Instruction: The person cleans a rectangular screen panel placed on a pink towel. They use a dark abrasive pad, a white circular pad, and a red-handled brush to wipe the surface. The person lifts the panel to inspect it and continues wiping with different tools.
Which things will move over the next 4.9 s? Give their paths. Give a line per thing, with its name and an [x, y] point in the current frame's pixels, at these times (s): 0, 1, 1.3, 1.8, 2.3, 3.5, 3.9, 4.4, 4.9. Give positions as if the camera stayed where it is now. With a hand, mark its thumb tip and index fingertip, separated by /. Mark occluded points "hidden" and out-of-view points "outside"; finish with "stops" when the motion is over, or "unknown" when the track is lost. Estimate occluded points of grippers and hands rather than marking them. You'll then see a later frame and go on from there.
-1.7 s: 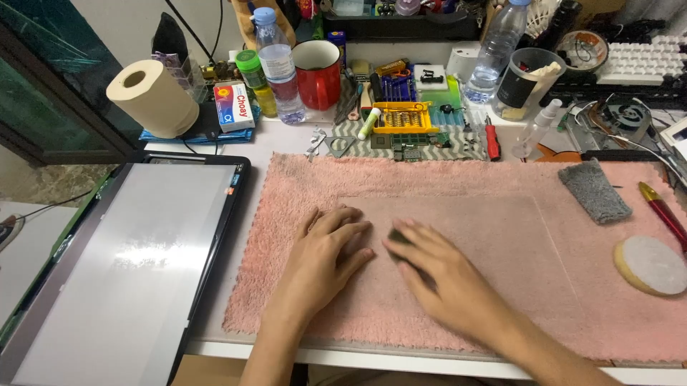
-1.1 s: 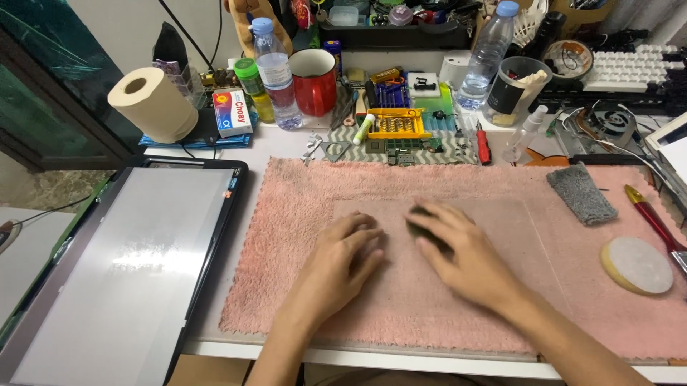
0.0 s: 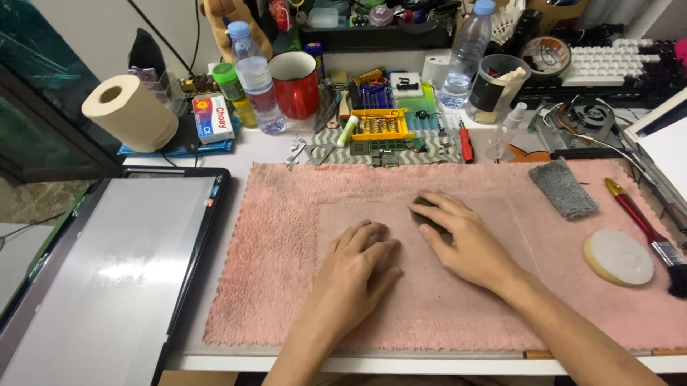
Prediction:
dark round abrasive pad: [428, 213] [456, 216] [478, 292] [490, 214] [512, 303] [538, 289] [355, 265] [526, 265] [333, 260]
left hand: [400, 270]/[396, 244] [427, 281]/[424, 256] [424, 281]/[421, 253] [459, 298]/[451, 265] [461, 308]/[449, 268] [331, 255]/[316, 234] [309, 236]/[317, 226] [303, 229]/[313, 237] [294, 229]/[301, 230]
right hand: [421, 229]/[408, 205] [450, 232]/[438, 207] [477, 318]/[457, 285] [488, 226]/[472, 201] [512, 328]/[487, 299] [534, 314]/[508, 289] [349, 288]/[330, 269] [516, 286]/[498, 262] [326, 287]/[308, 265]

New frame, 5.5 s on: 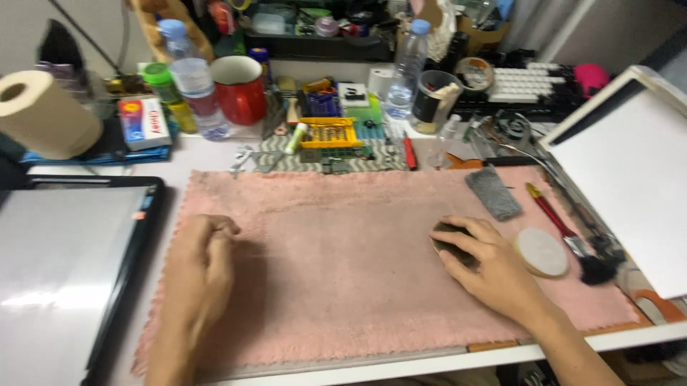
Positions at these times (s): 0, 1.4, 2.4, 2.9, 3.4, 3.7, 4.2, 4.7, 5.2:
dark round abrasive pad: [455, 242] [283, 226] [453, 179] stops
folded gray cloth: [493, 193] [493, 193] [493, 193] [490, 193] [378, 214] [273, 228] [363, 224] [467, 219] [276, 256]
left hand: [219, 236]/[235, 236] [291, 282]/[262, 236] unknown
right hand: [444, 255]/[431, 238] [277, 247]/[260, 227] [486, 165]/[486, 158] [479, 185]/[491, 189] [366, 193]/[370, 184] [265, 208]/[284, 213] [364, 219]/[363, 205] [462, 205]/[470, 203] [276, 236]/[274, 230]

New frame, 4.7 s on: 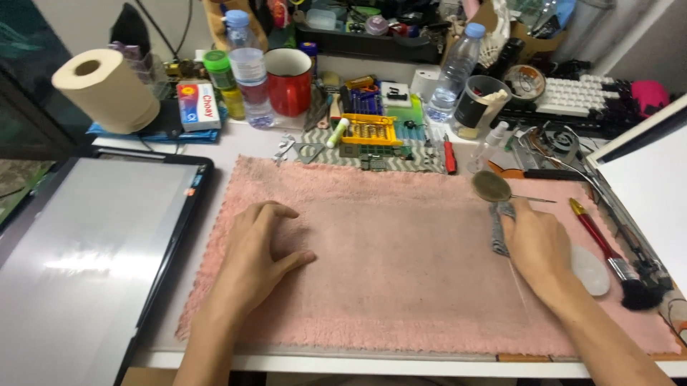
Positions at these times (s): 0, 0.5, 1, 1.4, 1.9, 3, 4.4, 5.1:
folded gray cloth: [502, 228] [310, 244] [427, 248] [507, 253] [315, 271] [314, 297] [314, 214] [334, 262]
left hand: [312, 258]/[295, 221] [325, 301]/[303, 204] [330, 294]/[316, 205] [328, 282]/[318, 212] [294, 238]/[318, 226] [318, 241]/[321, 227] [322, 288]/[304, 205] [313, 237]/[322, 220]
right hand: [498, 213]/[507, 212] [312, 225]/[309, 219] [432, 240]/[425, 237] [508, 240]/[515, 240] [319, 254]/[320, 235] [326, 276]/[327, 251] [329, 214]/[308, 201] [323, 274]/[299, 261]

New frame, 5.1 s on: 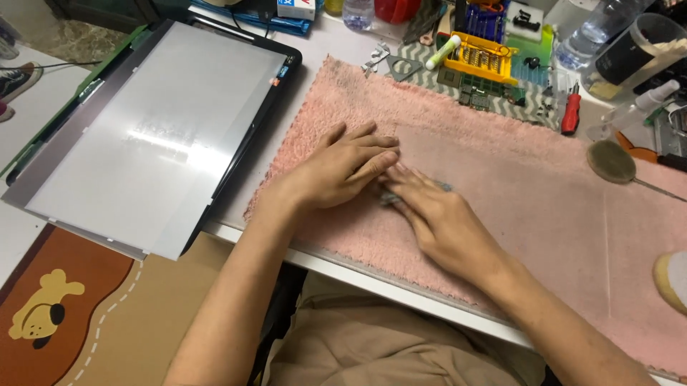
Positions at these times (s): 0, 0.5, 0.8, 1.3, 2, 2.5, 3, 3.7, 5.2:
translucent rectangular screen sheet: [485, 214] [485, 214] [485, 214] [485, 214] [485, 214] [485, 214] [485, 214] [485, 214] [535, 213]
folded gray cloth: [413, 193] [437, 169] [444, 158] [435, 268] [474, 241] [521, 171] [514, 274] [574, 232] outside
left hand: [396, 161]/[404, 148] [400, 184]/[404, 154] [398, 191]/[403, 155] [397, 189]/[406, 156] [425, 199]/[435, 168] [466, 208]/[466, 208] [478, 213]/[480, 208] [484, 240]/[483, 217] [395, 135]/[411, 133]
right hand: [395, 202]/[373, 182] [448, 184]/[421, 162] [434, 168]/[416, 146] [443, 274]/[407, 251] [464, 255]/[441, 222] [531, 194]/[507, 157] [510, 292]/[483, 256] [569, 246]/[542, 212] outside

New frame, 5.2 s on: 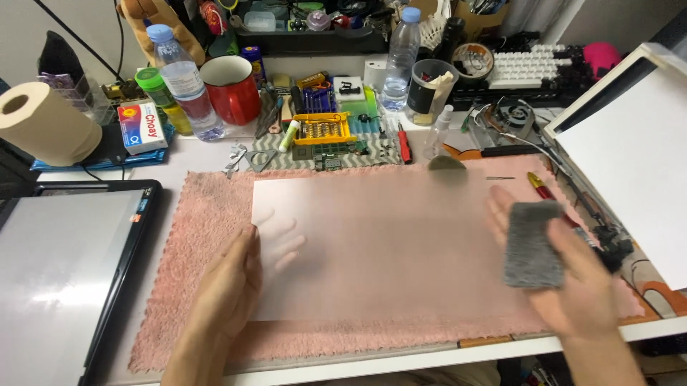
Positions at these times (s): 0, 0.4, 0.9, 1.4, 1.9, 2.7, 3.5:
translucent rectangular screen sheet: [386, 247] [391, 244] [361, 255] [360, 255] [358, 254] [360, 251] [349, 252]
folded gray cloth: [534, 244] [564, 250] [378, 270] [401, 265] [327, 245] [397, 219] [484, 188]
left hand: [250, 228]/[273, 215] [251, 231]/[272, 215] [243, 233]/[271, 221] [241, 231]/[271, 220] [238, 232]/[269, 221] [252, 243]/[267, 221] [258, 234]/[273, 215]
right hand: [548, 218]/[517, 184] [587, 217]/[544, 174] [372, 240]/[369, 236] [407, 252]/[411, 244] [319, 227]/[321, 215] [388, 201]/[398, 193] [481, 172]/[486, 161]

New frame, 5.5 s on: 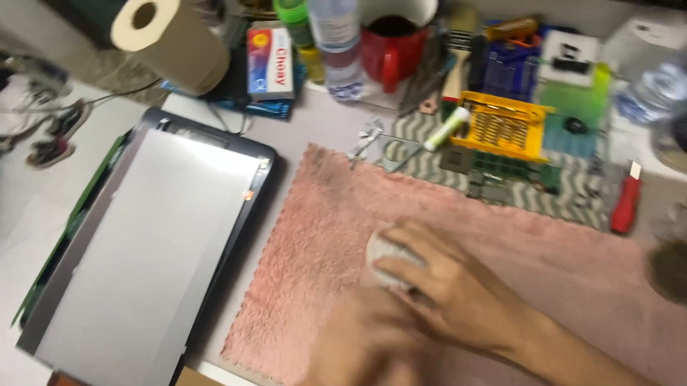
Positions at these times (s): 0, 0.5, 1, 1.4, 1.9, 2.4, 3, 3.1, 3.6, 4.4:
round white and yellow pad: [393, 257] [406, 270] [422, 292] [422, 305] [416, 267] [382, 304] [375, 339] [374, 367] [421, 355] [432, 317]
right hand: [398, 291]/[382, 268] [405, 297]/[383, 274] [419, 319]/[398, 291] [425, 331]/[395, 303] [412, 298]/[399, 262] [379, 333]/[360, 301] [378, 365]/[358, 346] outside/[354, 378] [410, 381]/[396, 371] [436, 350]/[405, 323]

